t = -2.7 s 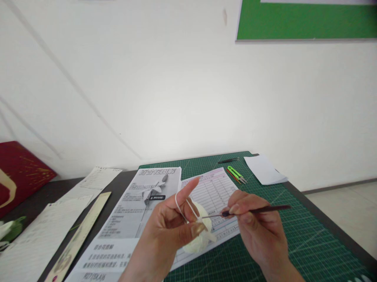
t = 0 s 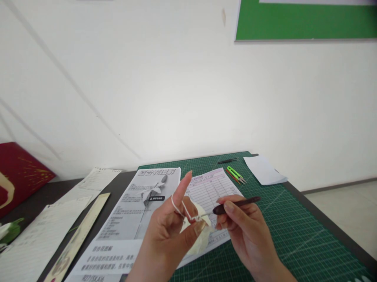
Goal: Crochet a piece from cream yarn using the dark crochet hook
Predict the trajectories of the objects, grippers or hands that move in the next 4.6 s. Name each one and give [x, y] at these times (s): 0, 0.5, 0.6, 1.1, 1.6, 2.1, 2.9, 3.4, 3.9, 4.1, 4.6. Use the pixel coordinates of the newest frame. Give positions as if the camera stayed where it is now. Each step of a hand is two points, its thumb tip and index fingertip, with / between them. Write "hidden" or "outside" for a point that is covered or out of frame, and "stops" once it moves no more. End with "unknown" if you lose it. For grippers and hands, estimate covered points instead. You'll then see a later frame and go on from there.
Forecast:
dark crochet hook: [230, 207] [235, 206] [230, 205] [230, 205] [227, 235] [232, 216] [234, 208] [238, 210] [242, 215] [243, 216] [244, 219]
cream crocheted piece: [204, 225] [207, 221] [208, 223] [212, 220] [205, 222] [211, 226] [206, 225] [205, 236] [205, 245] [206, 243] [201, 258]
left hand: [205, 218]/[189, 176] [205, 216]/[186, 173] [205, 215]/[185, 173] [208, 213]/[194, 180] [205, 209]/[183, 176] [201, 211]/[184, 174] [198, 211]/[182, 173] [199, 217]/[184, 175] [200, 225]/[188, 176] [201, 222]/[185, 175] [198, 231]/[194, 178]
right hand: [225, 204]/[221, 203] [228, 201]/[226, 204] [226, 198]/[225, 205] [228, 200]/[223, 202] [217, 229]/[209, 220] [226, 219]/[227, 211] [233, 209]/[231, 204] [237, 212]/[236, 211] [241, 218]/[237, 219] [241, 218]/[237, 219] [244, 223]/[238, 226]

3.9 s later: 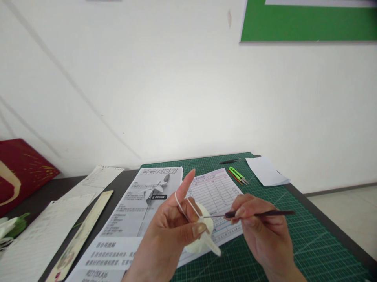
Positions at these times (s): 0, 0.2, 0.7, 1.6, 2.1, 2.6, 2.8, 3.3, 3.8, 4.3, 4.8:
dark crochet hook: [247, 214] [248, 215] [249, 218] [247, 212] [237, 202] [242, 204] [243, 205] [243, 208] [244, 209] [237, 206] [234, 203]
cream crocheted piece: [210, 242] [211, 240] [207, 255] [209, 244] [209, 225] [215, 236] [215, 240] [215, 251] [218, 249] [218, 239] [215, 215]
left hand: [206, 222]/[193, 175] [206, 220]/[190, 174] [203, 229]/[199, 177] [207, 225]/[192, 174] [209, 219]/[200, 181] [212, 222]/[195, 173] [210, 226]/[194, 173] [210, 233]/[199, 176] [210, 232]/[198, 176] [212, 229]/[199, 178] [208, 207]/[192, 178]
right hand: [246, 217]/[242, 218] [246, 217]/[242, 218] [249, 222]/[243, 224] [246, 214]/[244, 213] [237, 197]/[232, 200] [242, 200]/[238, 202] [243, 201]/[238, 203] [247, 203]/[242, 207] [245, 205]/[242, 209] [237, 200]/[232, 203] [233, 200]/[227, 197]

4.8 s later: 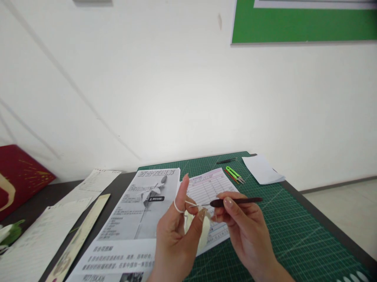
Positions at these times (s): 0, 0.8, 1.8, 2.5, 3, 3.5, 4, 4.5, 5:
dark crochet hook: [227, 202] [220, 198] [230, 201] [234, 207] [224, 201] [229, 199] [228, 200] [229, 200] [225, 202]
cream crocheted piece: [208, 215] [209, 212] [210, 214] [200, 212] [207, 213] [206, 219] [207, 222] [206, 221] [209, 223]
left hand: [201, 207]/[185, 179] [202, 209]/[178, 181] [201, 208]/[183, 180] [198, 207]/[177, 177] [199, 204]/[183, 175] [200, 212]/[188, 178] [202, 216]/[193, 180] [205, 216]/[194, 181] [204, 213]/[190, 178]
right hand: [225, 200]/[220, 197] [220, 193]/[215, 194] [230, 198]/[225, 196] [232, 206]/[229, 201] [225, 197]/[221, 196] [230, 192]/[226, 195] [231, 191]/[228, 197] [231, 192]/[228, 198] [227, 194]/[222, 197]

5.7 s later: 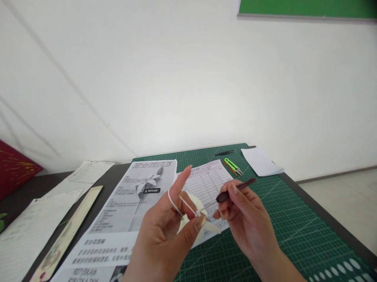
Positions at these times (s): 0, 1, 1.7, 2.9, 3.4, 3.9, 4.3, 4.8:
cream crocheted piece: [210, 226] [210, 229] [209, 230] [210, 240] [212, 243] [216, 229] [208, 216] [211, 221]
left hand: [204, 211]/[189, 172] [206, 212]/[194, 174] [210, 218]/[198, 176] [208, 224]/[201, 181] [211, 229]/[205, 185] [208, 214]/[196, 175] [198, 205]/[180, 169] [201, 208]/[181, 169]

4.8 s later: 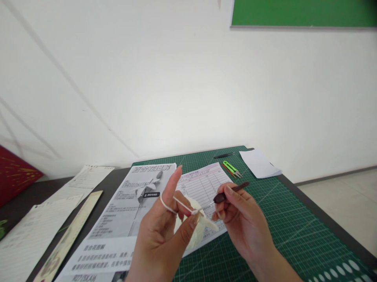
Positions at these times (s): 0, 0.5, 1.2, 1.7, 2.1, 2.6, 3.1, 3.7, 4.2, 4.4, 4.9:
dark crochet hook: [223, 196] [225, 195] [226, 196] [224, 198] [220, 197] [219, 199] [218, 198] [219, 200] [220, 196] [216, 198] [217, 199]
cream crocheted piece: [207, 222] [209, 227] [209, 231] [210, 236] [211, 225] [205, 218] [201, 211] [210, 216] [204, 217] [206, 217] [204, 214]
left hand: [198, 210]/[178, 173] [201, 214]/[183, 173] [201, 217]/[185, 175] [201, 217]/[187, 173] [200, 211]/[182, 173] [195, 210]/[172, 169] [196, 201]/[159, 169] [201, 207]/[176, 166] [199, 206]/[178, 165] [201, 204]/[183, 169] [201, 201]/[176, 167]
right hand: [225, 189]/[222, 194] [226, 187]/[223, 194] [227, 186]/[224, 195] [224, 186]/[222, 196] [222, 187]/[217, 193] [220, 196]/[216, 194] [216, 196]/[212, 191] [218, 201]/[215, 200] [220, 194]/[216, 193] [217, 195]/[212, 193] [212, 197]/[209, 195]

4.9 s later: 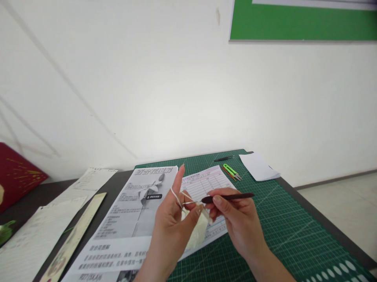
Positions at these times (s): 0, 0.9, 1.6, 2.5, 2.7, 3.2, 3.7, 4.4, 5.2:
dark crochet hook: [218, 199] [223, 207] [228, 204] [215, 202] [216, 201] [218, 203] stops
cream crocheted piece: [206, 213] [205, 227] [201, 238] [208, 213] [209, 211] [211, 214] stops
left hand: [202, 201]/[180, 169] [194, 208]/[178, 167] [191, 216]/[175, 167] [202, 204]/[181, 170] [204, 204]/[182, 172] [204, 212]/[199, 174] [211, 221]/[206, 180] [206, 208]/[214, 186] [198, 211]/[192, 174]
right hand: [213, 198]/[210, 195] [221, 211]/[219, 204] [231, 205]/[225, 202] [215, 200]/[209, 198] [211, 202]/[206, 199] [215, 203]/[209, 202] [217, 203]/[211, 204] stops

